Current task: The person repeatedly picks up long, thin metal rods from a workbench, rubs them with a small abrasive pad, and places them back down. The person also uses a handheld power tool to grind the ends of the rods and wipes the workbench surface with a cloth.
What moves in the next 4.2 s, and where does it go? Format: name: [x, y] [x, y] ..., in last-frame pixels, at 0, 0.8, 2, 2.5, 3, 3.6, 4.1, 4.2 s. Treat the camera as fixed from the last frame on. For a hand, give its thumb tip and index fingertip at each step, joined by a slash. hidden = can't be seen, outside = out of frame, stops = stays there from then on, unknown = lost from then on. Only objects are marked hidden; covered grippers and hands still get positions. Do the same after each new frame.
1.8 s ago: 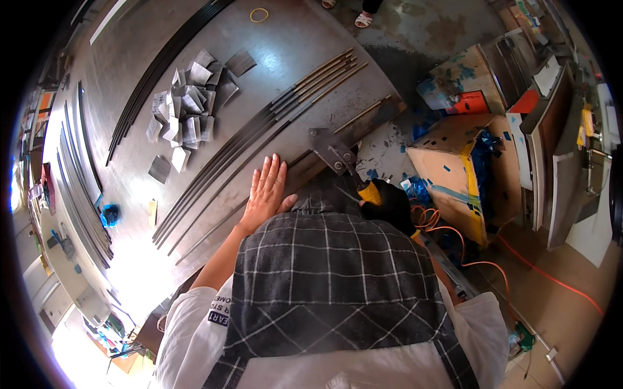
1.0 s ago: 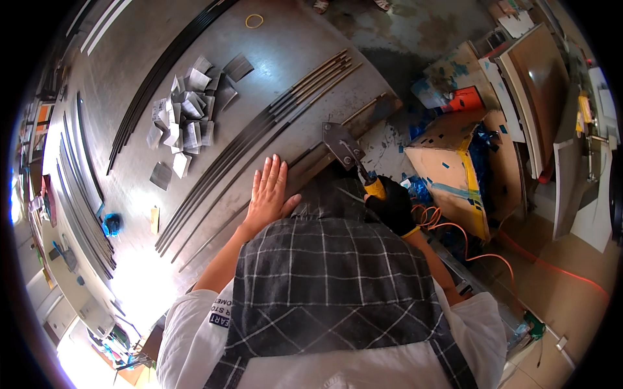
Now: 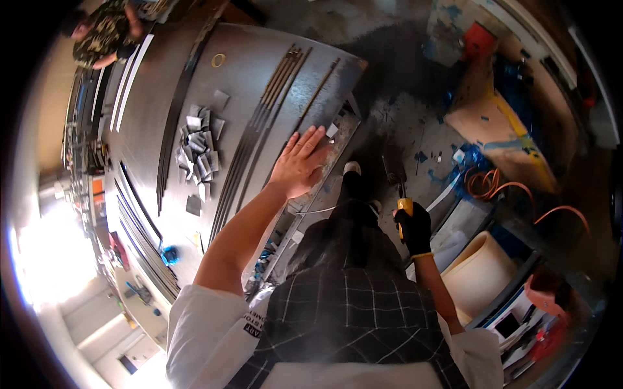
yellow-handled cutting tool: [401, 190] [269, 167] hidden hidden hidden hidden hidden hidden
small yellow pad: [199, 241] [199, 241] [199, 241] [207, 239] [234, 269] [270, 198] stops
bundle of thin black rods: [248, 146] [248, 146] [248, 146] [248, 146] [248, 146] [248, 146] [252, 171] [253, 171]
left hand: [317, 167]/[329, 146] [298, 183]/[311, 175] [249, 211]/[244, 203] [208, 244]/[206, 242] [239, 271]/[241, 272] [285, 199]/[286, 204] stops
right hand: [394, 211]/[399, 212] [271, 173]/[274, 173] [402, 169]/[405, 164] [310, 133]/[297, 125] [311, 109]/[298, 106] [317, 113]/[291, 96] [304, 107]/[281, 91] [303, 107]/[280, 91]

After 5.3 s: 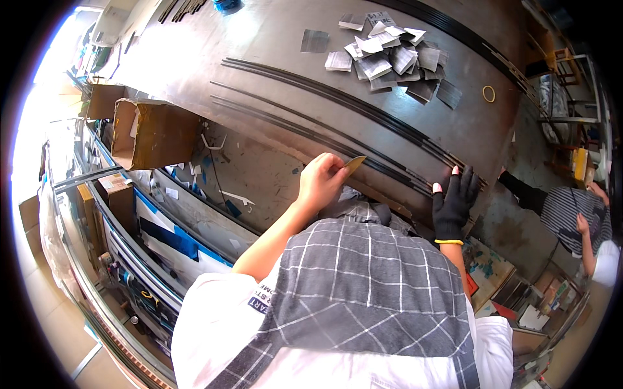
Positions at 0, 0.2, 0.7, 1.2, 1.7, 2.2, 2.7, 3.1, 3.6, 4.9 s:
small yellow pad: [354, 165] [353, 166] [353, 166] [351, 168] [328, 145] [303, 98] [264, 92] [283, 140] [280, 138] [302, 45]
bundle of thin black rods: [355, 131] [355, 136] [353, 139] [353, 144] [349, 145] [348, 146] [345, 143] [342, 143] [345, 146] [326, 159]
left hand: [345, 169]/[339, 167] [345, 170]/[339, 168] [345, 171]/[338, 169] [343, 170]/[337, 169] [324, 144]/[318, 145] [302, 91]/[292, 99] [263, 82]/[257, 95] [284, 130]/[281, 140] [283, 130]/[283, 138] [295, 105]/[286, 103]
right hand: [439, 185]/[457, 167] [435, 195]/[453, 176] [437, 198]/[455, 181] [441, 191]/[458, 173] [437, 192]/[455, 173] [436, 191]/[455, 171] [438, 194]/[456, 176] [446, 183]/[466, 169] [446, 190]/[467, 176] [403, 266]/[402, 267]

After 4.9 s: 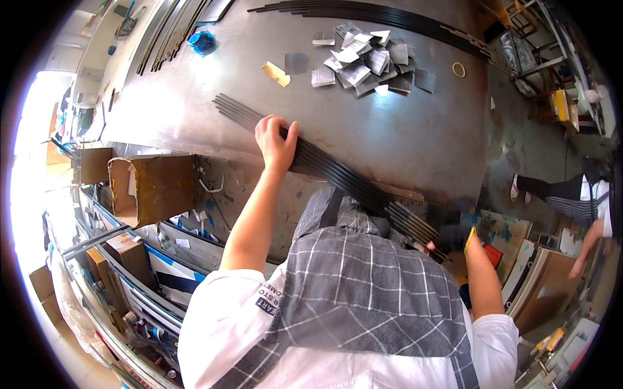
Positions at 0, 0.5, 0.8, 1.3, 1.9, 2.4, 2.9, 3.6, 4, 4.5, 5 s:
bundle of thin black rods: [331, 171] [374, 193] [464, 194] [544, 164] [580, 115] [593, 117] hidden hidden hidden hidden hidden
left hand: [294, 125]/[285, 125] [324, 144]/[347, 134] [443, 131]/[462, 124] [534, 101]/[539, 107] [584, 88]/[584, 97] unknown
right hand: [429, 248]/[427, 250] [449, 272]/[446, 272] [489, 269]/[482, 273] [546, 251]/[539, 253] [572, 191]/[567, 193] [586, 176]/[584, 174] [601, 175]/[600, 175] [609, 196]/[607, 196] [611, 202]/[609, 202] [611, 216]/[609, 216] unknown

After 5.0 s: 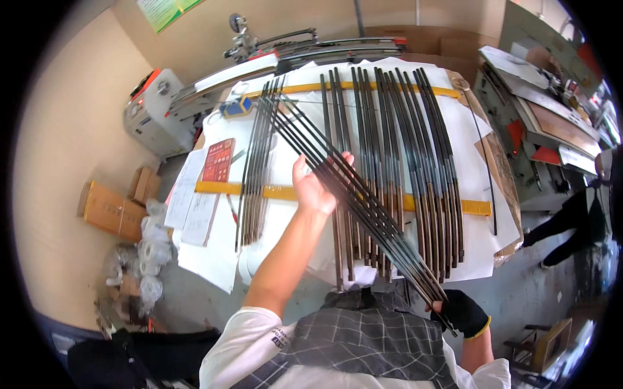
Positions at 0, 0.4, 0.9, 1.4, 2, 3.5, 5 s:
bundle of thin black rods: [350, 194] [306, 158] [290, 156] hidden hidden hidden hidden
left hand: [300, 154]/[338, 153] [280, 97]/[309, 105] [255, 143]/[269, 140] [427, 250]/[446, 228] [517, 328]/[519, 326] [550, 226]/[547, 224] [601, 205]/[599, 207]
right hand: [432, 304]/[427, 311] [306, 232]/[303, 233] [295, 244]/[298, 239] [431, 312]/[425, 302] [519, 334]/[517, 325] [586, 262]/[584, 266] unknown

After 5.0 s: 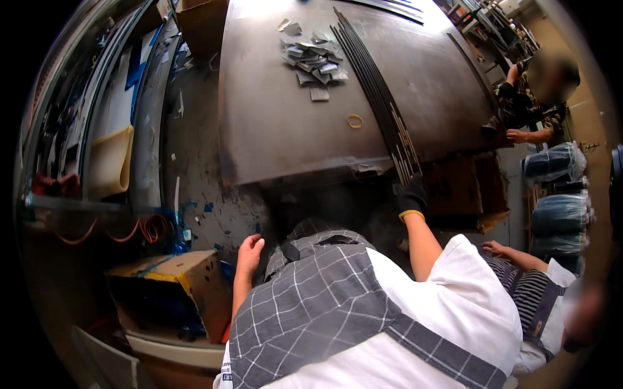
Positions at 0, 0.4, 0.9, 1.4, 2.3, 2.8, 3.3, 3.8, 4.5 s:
small bundle of thin black rods: [375, 102] [358, 82] [284, 63] [253, 79] stops
dark gray square patch: [294, 30] [294, 30] [294, 30] [294, 30] [298, 32] [267, 50] [240, 97] [235, 99] [249, 108]
white backing paper square: hidden hidden hidden hidden hidden hidden [283, 128] [300, 136] [300, 136]
left hand: [262, 240]/[260, 235] [265, 157]/[273, 158] [306, 68]/[315, 77] [261, 95]/[259, 108] [294, 39]/[308, 32] [270, 63]/[273, 61] [234, 99]/[235, 95] [234, 111]/[244, 107] [258, 111]/[256, 116]
right hand: [399, 184]/[414, 175] [390, 187]/[392, 187] [273, 165]/[287, 159] [256, 171]/[273, 172] [253, 172]/[271, 173] [256, 113]/[268, 114] [287, 135]/[291, 137] [275, 171]/[278, 170] [262, 144]/[271, 144]

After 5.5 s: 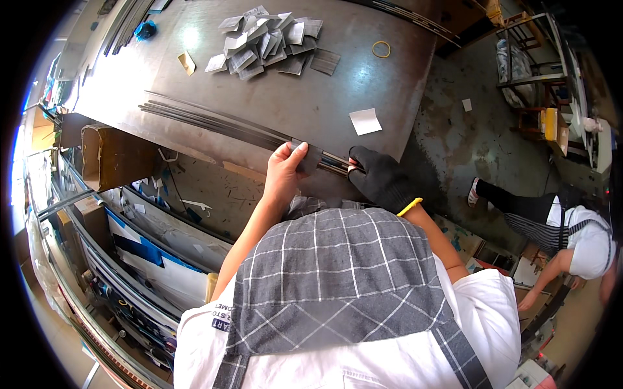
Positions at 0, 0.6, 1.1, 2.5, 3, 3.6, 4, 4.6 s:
single thin black rod: [268, 129] [266, 131] [263, 134] [264, 143] [264, 128] stops
dark gray square patch: [308, 158] [307, 162] [307, 163] [306, 164] [313, 145] hidden hidden hidden
dark gray square patch: [325, 61] [325, 61] [325, 61] [325, 61] [325, 61] [312, 88] [320, 128] [273, 168]
left hand: [302, 144]/[305, 147] [303, 146]/[308, 148] [289, 141]/[306, 148] [293, 157]/[297, 153] [291, 156]/[294, 148] [312, 127]/[302, 92] [323, 140]/[325, 110] [261, 156]/[278, 138]
right hand: [352, 169]/[356, 160] [315, 152]/[335, 155] [328, 165]/[335, 164] [329, 178]/[329, 180] [338, 142]/[345, 137] [317, 98]/[327, 95] [322, 135]/[323, 129] [372, 176]/[373, 173]

